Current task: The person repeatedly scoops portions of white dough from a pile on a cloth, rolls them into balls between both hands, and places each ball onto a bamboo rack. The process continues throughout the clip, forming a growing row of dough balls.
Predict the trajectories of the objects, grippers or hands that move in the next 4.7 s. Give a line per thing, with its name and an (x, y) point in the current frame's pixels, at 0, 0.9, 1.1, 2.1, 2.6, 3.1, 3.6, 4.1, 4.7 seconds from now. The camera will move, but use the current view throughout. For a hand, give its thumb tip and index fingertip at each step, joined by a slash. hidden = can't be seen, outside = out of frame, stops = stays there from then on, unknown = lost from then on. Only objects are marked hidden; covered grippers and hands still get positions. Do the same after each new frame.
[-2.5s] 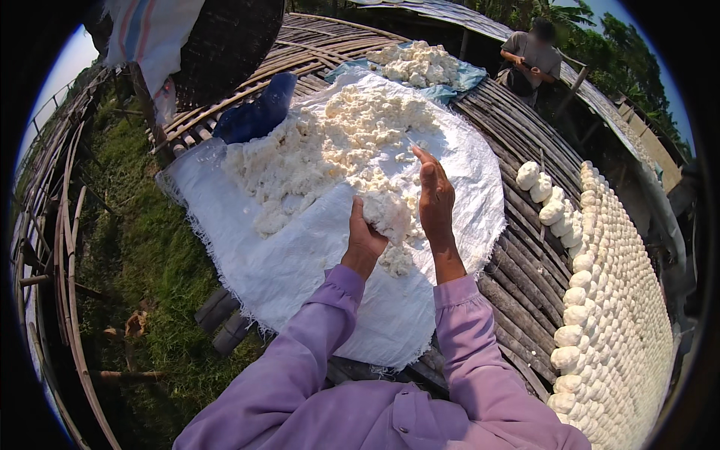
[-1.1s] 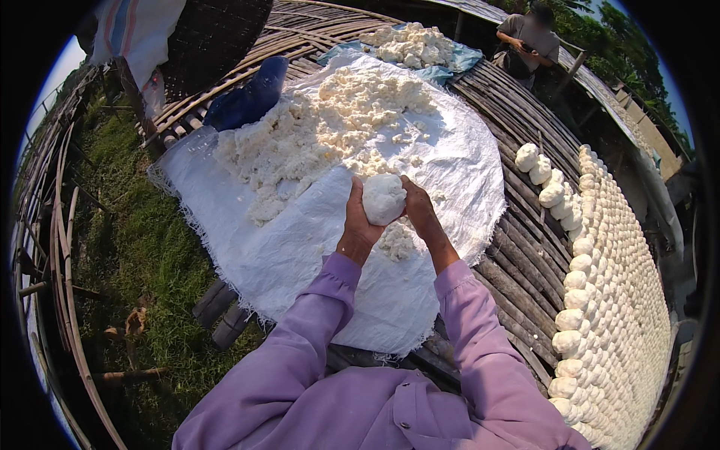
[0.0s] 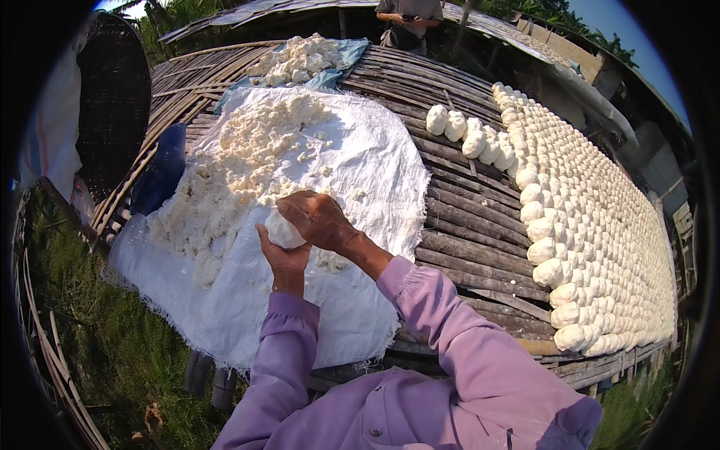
white dough ball: (286, 227) (350, 183) (340, 202) (369, 181) (382, 170) (410, 155) (458, 136) stops
left hand: (253, 225)/(283, 207) (294, 202)/(336, 190) (302, 199)/(338, 190) (335, 177)/(370, 175) (351, 165)/(379, 167) (379, 145)/(405, 158) (368, 162)/(366, 160) (280, 241)/(261, 229) (236, 236)/(218, 239)
right hand: (287, 202)/(284, 191) (347, 176)/(342, 174) (355, 177)/(347, 170) (398, 159)/(380, 156) (408, 152)/(394, 153) (414, 150)/(416, 139) (454, 127)/(463, 123) (449, 132)/(461, 122) (249, 174)/(258, 171)

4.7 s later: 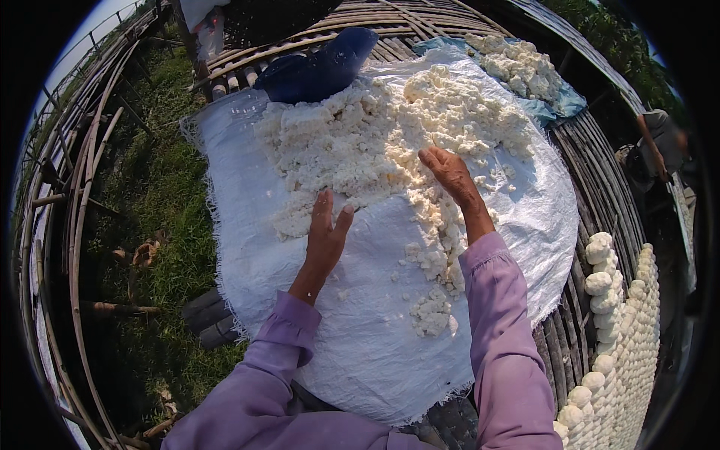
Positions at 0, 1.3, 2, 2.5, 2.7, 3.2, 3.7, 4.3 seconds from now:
white dough ball: hidden hidden (404, 230) (442, 239) (433, 245) (443, 267) (448, 283) (476, 303)
left hand: (356, 211)/(333, 190) (392, 203)/(396, 190) (385, 201)/(418, 199) (391, 216)/(435, 215) (400, 214)/(443, 218) (422, 231)/(457, 238) (424, 248)/(460, 256) (455, 261)/(485, 269)
right hand: (420, 154)/(428, 153) (400, 202)/(399, 200) (446, 204)/(437, 191) (475, 232)/(461, 214) (523, 258)/(506, 220) (516, 279)/(508, 248) (516, 293)/(503, 263) (529, 301)/(533, 273)

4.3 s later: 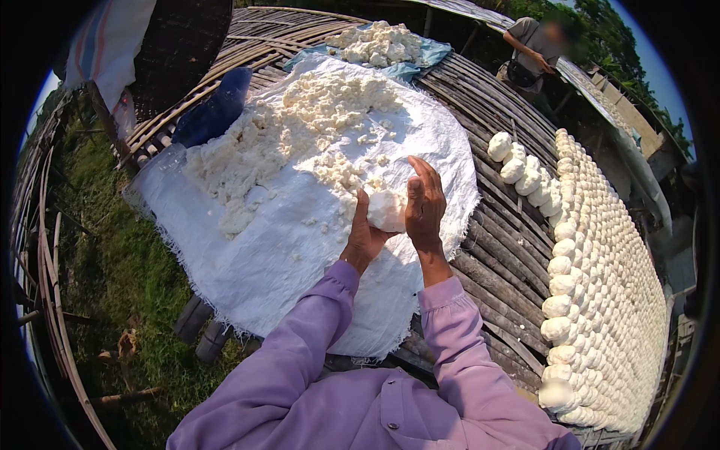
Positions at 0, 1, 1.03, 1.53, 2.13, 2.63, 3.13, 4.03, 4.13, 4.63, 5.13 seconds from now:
white dough ball: (387, 210) (406, 200) (408, 198) (412, 199) (414, 193) (422, 177) (441, 164) (500, 160) stops
left hand: (356, 190)/(389, 192) (375, 179)/(406, 181) (378, 178)/(408, 181) (382, 176)/(411, 182) (391, 172)/(420, 179) (402, 158)/(426, 168) (414, 142)/(438, 156) (365, 157)/(363, 149) (336, 165)/(331, 158) (271, 187)/(262, 181) (246, 169)/(236, 178)
right hand: (414, 177)/(412, 164) (447, 178)/(440, 166) (436, 176)/(430, 170) (443, 176)/(434, 167) (438, 167)/(431, 165) (429, 159)/(429, 158) (460, 141)/(451, 140) (496, 150)/(507, 149) (491, 152)/(503, 150) (468, 129)/(477, 126) (292, 125)/(308, 122)

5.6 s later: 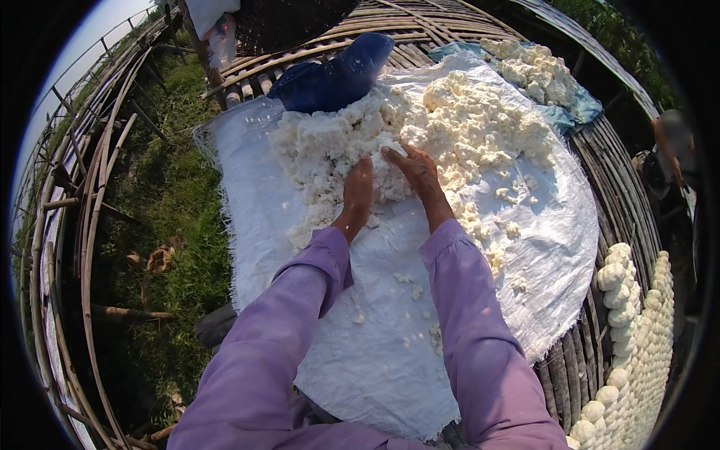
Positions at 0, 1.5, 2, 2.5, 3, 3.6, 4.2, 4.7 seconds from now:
white dough ball: (384, 171) (449, 260) (450, 260) (471, 281) (457, 292) (468, 299) (520, 310) (535, 336)
left hand: (363, 153)/(368, 156) (431, 232)/(453, 223) (415, 236)/(456, 231) (437, 228)/(487, 243) (436, 250)/(481, 256) (442, 257)/(487, 266) (458, 271)/(506, 282) (495, 299)/(529, 304)
right hand: (383, 151)/(401, 147) (480, 243)/(472, 222) (523, 272)/(501, 259) (501, 259)/(494, 241) (482, 269)/(479, 261) (497, 280)/(487, 270) (548, 302)/(526, 284) (563, 329)/(550, 308)

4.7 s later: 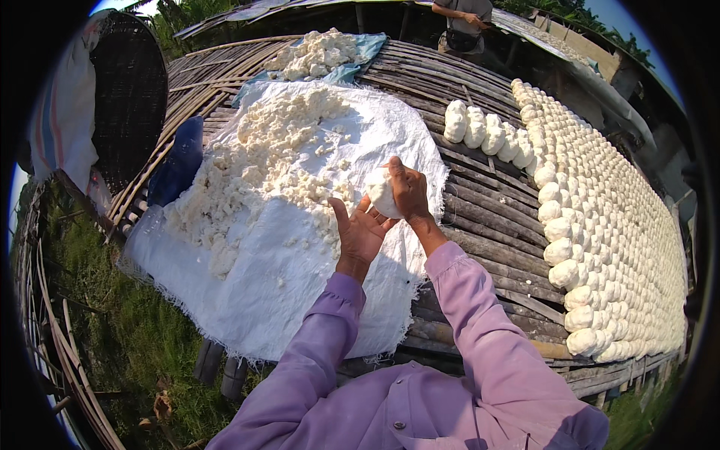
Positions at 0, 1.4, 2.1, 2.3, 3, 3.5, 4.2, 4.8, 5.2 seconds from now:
white dough ball: (382, 193) (454, 187) (491, 172) (497, 177) (529, 169) stops
left hand: (333, 198)/(375, 188) (417, 168)/(445, 171) (451, 157)/(475, 168) (475, 157)/(487, 169) (456, 180)/(454, 179) (393, 230)/(379, 213) (342, 292)/(320, 263) (347, 303)/(334, 270) (277, 225)/(294, 215)
right hand: (386, 170)/(379, 173) (479, 169)/(471, 156) (496, 157)/(485, 155) (494, 176)/(504, 158) (524, 161)/(536, 154) (521, 157)/(538, 151) (316, 219)/(328, 200) (300, 178)/(313, 162) (315, 149)/(315, 153)

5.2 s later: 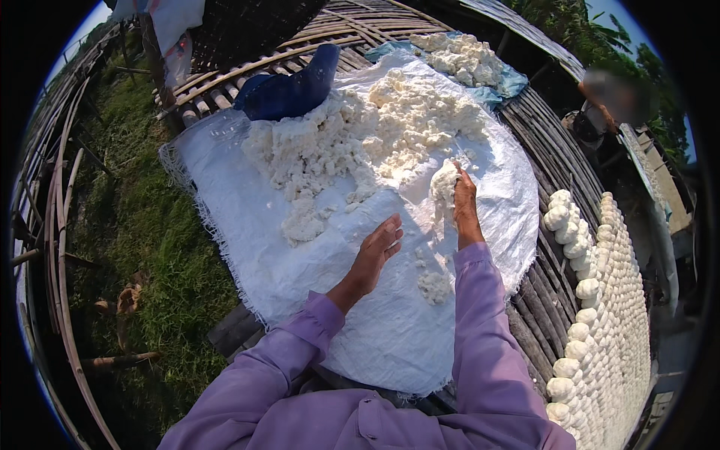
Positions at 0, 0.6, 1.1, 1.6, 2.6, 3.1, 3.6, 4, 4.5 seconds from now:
white dough ball: (446, 186) (429, 201) (443, 224) (472, 254) (496, 298) (512, 300) (516, 309) (521, 300) (529, 290)
left hand: (393, 229)/(403, 220) (374, 181)/(408, 187) (391, 190)/(432, 201) (436, 210)/(473, 226) (487, 260)/(511, 270) (498, 267)/(518, 276) (503, 275)/(520, 282) (504, 269)/(521, 278) (511, 259)/(527, 271)
right hand: (453, 166)/(444, 166) (444, 187)/(431, 185) (465, 201)/(443, 196) (500, 237)/(490, 228) (535, 288)/(531, 270) (558, 306)/(552, 282) (550, 311)/(549, 290) (561, 309)/(553, 285) (569, 306)/(557, 279)

